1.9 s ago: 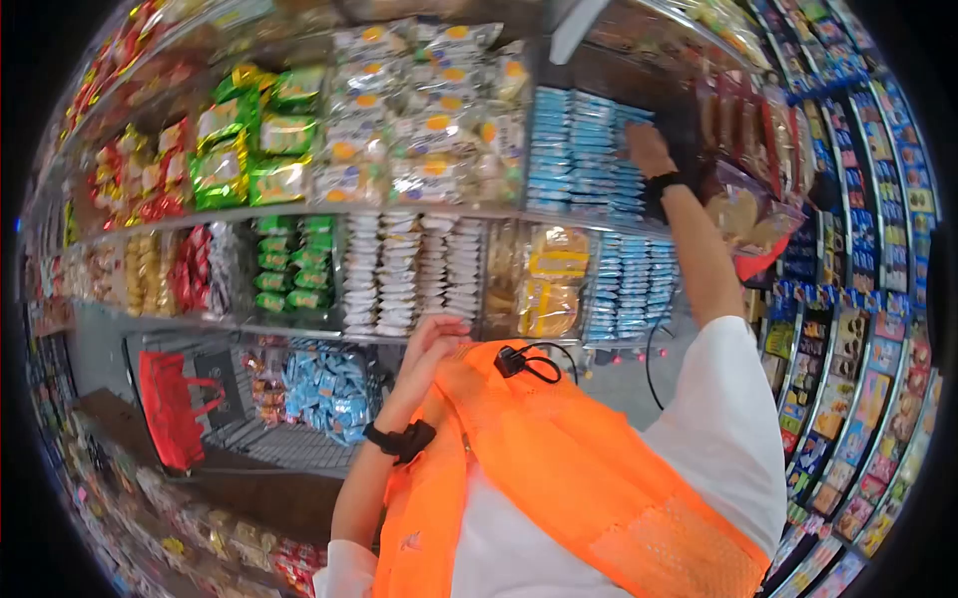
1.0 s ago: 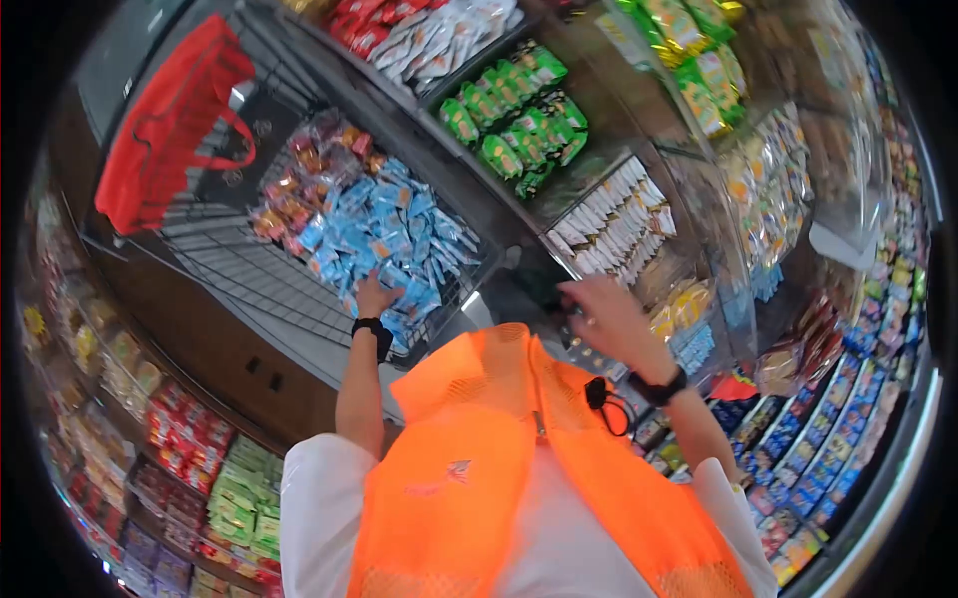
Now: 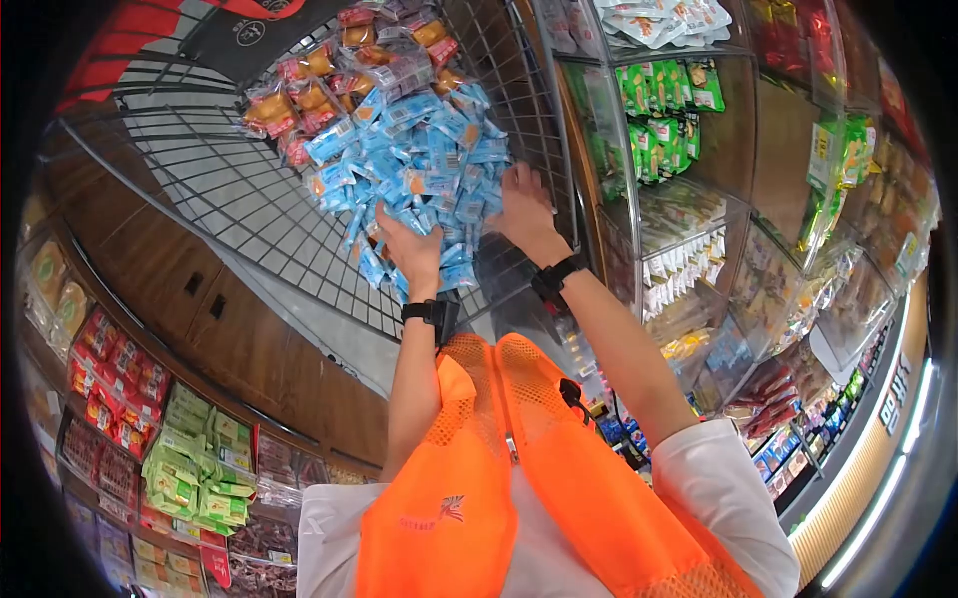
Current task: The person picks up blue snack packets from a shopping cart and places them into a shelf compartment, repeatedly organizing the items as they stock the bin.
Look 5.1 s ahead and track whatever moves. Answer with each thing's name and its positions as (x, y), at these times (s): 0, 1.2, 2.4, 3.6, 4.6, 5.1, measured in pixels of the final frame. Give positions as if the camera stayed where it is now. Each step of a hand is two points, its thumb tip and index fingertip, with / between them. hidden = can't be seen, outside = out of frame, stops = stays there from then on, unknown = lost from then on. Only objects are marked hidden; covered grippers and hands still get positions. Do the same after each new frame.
bunch of blue snack packets: hidden (513, 202) (652, 239) (776, 277) (796, 354) (792, 391)
stack of blue snack packets: (407, 221) (468, 196) (591, 245) (721, 344) (768, 388) (740, 373)
left hand: (437, 228)/(378, 205) (454, 210)/(479, 175) (595, 295)/(598, 204) (696, 373)/(682, 275) (732, 385)/(757, 301) (742, 393)/(757, 339)
right hand: (493, 221)/(506, 181) (506, 230)/(536, 191) (670, 306)/(677, 243) (788, 365)/(804, 305) (784, 439)/(797, 406) (789, 409)/(791, 392)

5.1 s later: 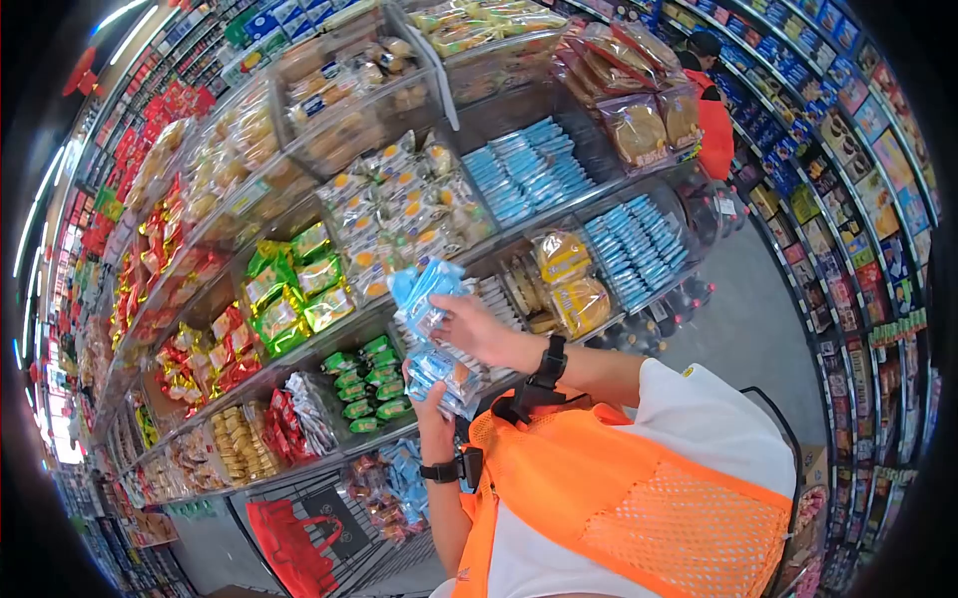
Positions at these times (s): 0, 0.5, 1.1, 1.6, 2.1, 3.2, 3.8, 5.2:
bunch of blue snack packets: (430, 287) (554, 155) (550, 157) (556, 158) (552, 160) (548, 163) (559, 163) hidden
stack of blue snack packets: (439, 377) (469, 338) (472, 340) (474, 337) (474, 340) (474, 345) (475, 350) (483, 341)
left hand: (442, 386)/(413, 360) (456, 346)/(458, 336) (463, 346)/(459, 338) (466, 342)/(460, 333) (466, 344)/(459, 334) (473, 348)/(453, 334) (474, 354)/(453, 340) (485, 336)/(464, 325)
right hand: (437, 296)/(429, 290) (569, 152)/(556, 144) (558, 151)/(543, 146) (570, 165)/(550, 143) (559, 152)/(556, 152) (555, 164)/(549, 161) (568, 169)/(569, 163) (572, 168)/(579, 172)

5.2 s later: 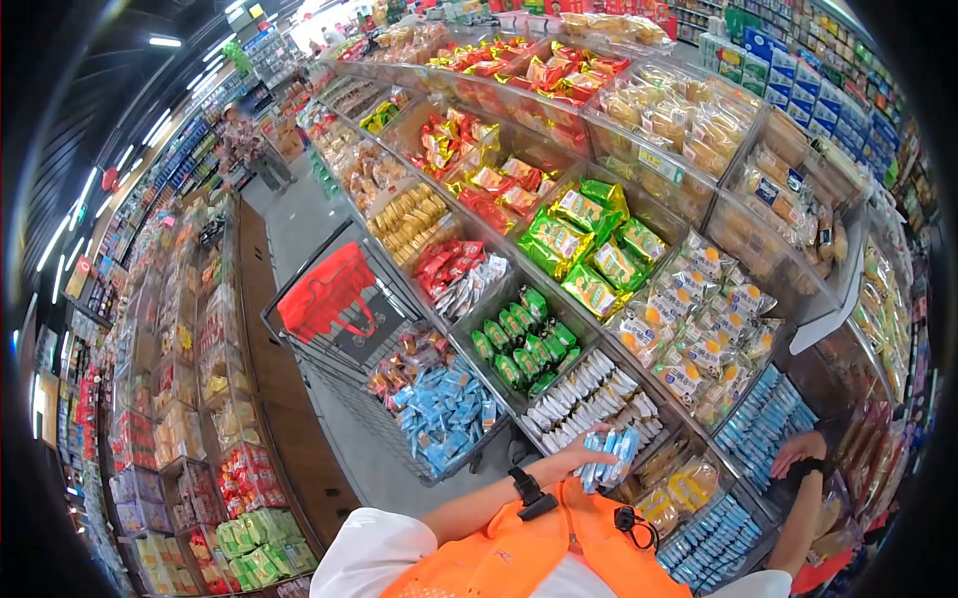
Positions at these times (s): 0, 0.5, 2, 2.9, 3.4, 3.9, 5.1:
left hand: (614, 461)/(617, 433) (618, 461)/(622, 435) (608, 460)/(604, 442) (611, 459)/(606, 441) (610, 459)/(605, 442) stops

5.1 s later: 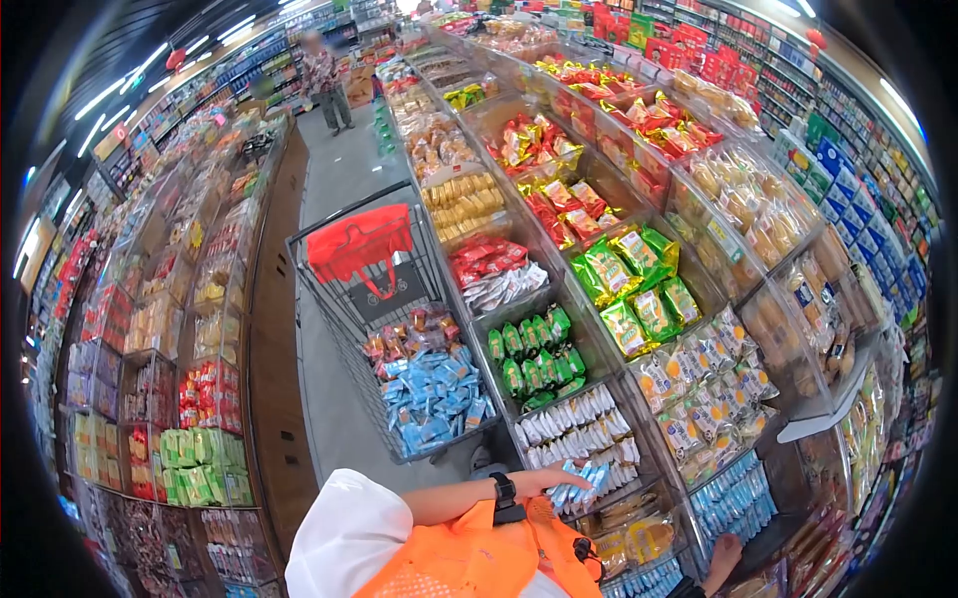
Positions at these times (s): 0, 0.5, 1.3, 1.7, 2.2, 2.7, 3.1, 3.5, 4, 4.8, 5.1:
stack of blue snack packets: (578, 483) (561, 484) (358, 485) (266, 487) (228, 482) (223, 412) (225, 359) (228, 358) (239, 362) stops
left hand: (588, 485)/(584, 469) (570, 488)/(570, 470) (361, 489)/(374, 463) (266, 478)/(274, 467) (233, 477)/(234, 467) (226, 406)/(230, 401) (226, 357)/(234, 353) (229, 351)/(235, 350) (239, 354)/(248, 355) stops
right hand: (723, 540)/(725, 537) (704, 531)/(711, 521) (356, 503)/(382, 461) (263, 490)/(271, 457) (221, 482)/(223, 459) (215, 409)/(221, 391) (216, 353)/(219, 336) (220, 353)/(229, 341) (228, 356)/(238, 345) stops

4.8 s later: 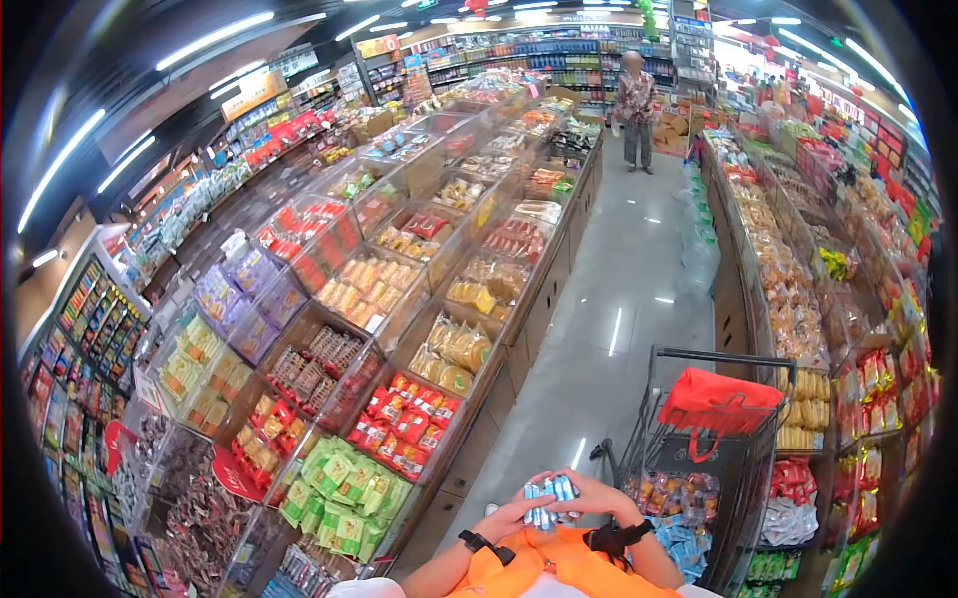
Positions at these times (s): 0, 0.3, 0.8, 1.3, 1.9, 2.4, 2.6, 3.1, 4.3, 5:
stack of blue snack packets: (548, 502) (546, 501) (550, 498) (543, 491) (543, 482) (564, 472) (567, 461) (558, 437) (562, 458) (562, 424)
left hand: (550, 494)/(553, 477) (547, 487)/(555, 486) (554, 486)/(561, 482) (551, 485)/(555, 477) (547, 476)/(546, 466) (560, 470)/(567, 463) (558, 457)/(573, 454) (558, 432)/(565, 432) (566, 455)/(579, 448) (566, 408)/(584, 412)
right hand: (551, 506)/(552, 479) (549, 508)/(554, 483) (553, 504)/(559, 480) (543, 497)/(553, 467) (540, 493)/(552, 459) (558, 480)/(576, 443) (559, 468)/(578, 439) (547, 435)/(570, 422) (555, 460)/(587, 447) (660, 495)/(663, 490)

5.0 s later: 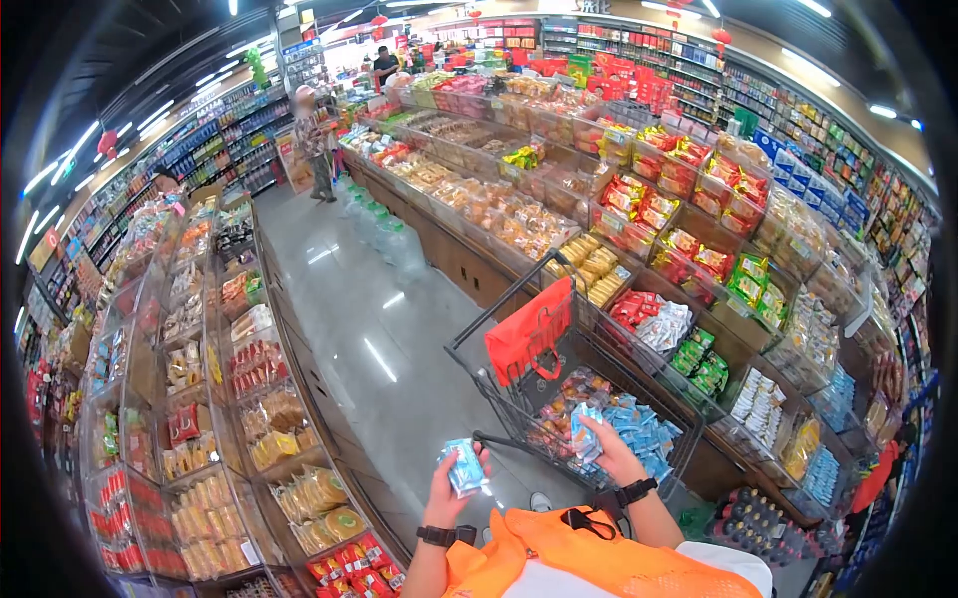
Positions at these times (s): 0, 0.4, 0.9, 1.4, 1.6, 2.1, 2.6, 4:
stack of blue snack packets: (463, 466) (473, 478) (552, 509) (717, 518) (745, 521) (779, 488) (790, 427) (775, 415)
small stack of blue snack packets: (585, 431) (615, 459) (661, 497) (738, 512) (761, 515) (796, 484) (807, 423) (840, 417)
left hand: (452, 456)/(464, 442) (465, 467)/(474, 454) (555, 501)/(563, 484) (715, 525)/(710, 502) (747, 525)/(739, 508) (785, 488)/(772, 478) (801, 425)/(794, 422) (776, 405)/(773, 406)
right hand: (585, 421)/(579, 416) (624, 448)/(610, 439) (657, 496)/(661, 475) (723, 534)/(744, 493) (749, 528)/(768, 505) (789, 493)/(801, 472) (807, 432)/(810, 414) (839, 424)/(841, 415)

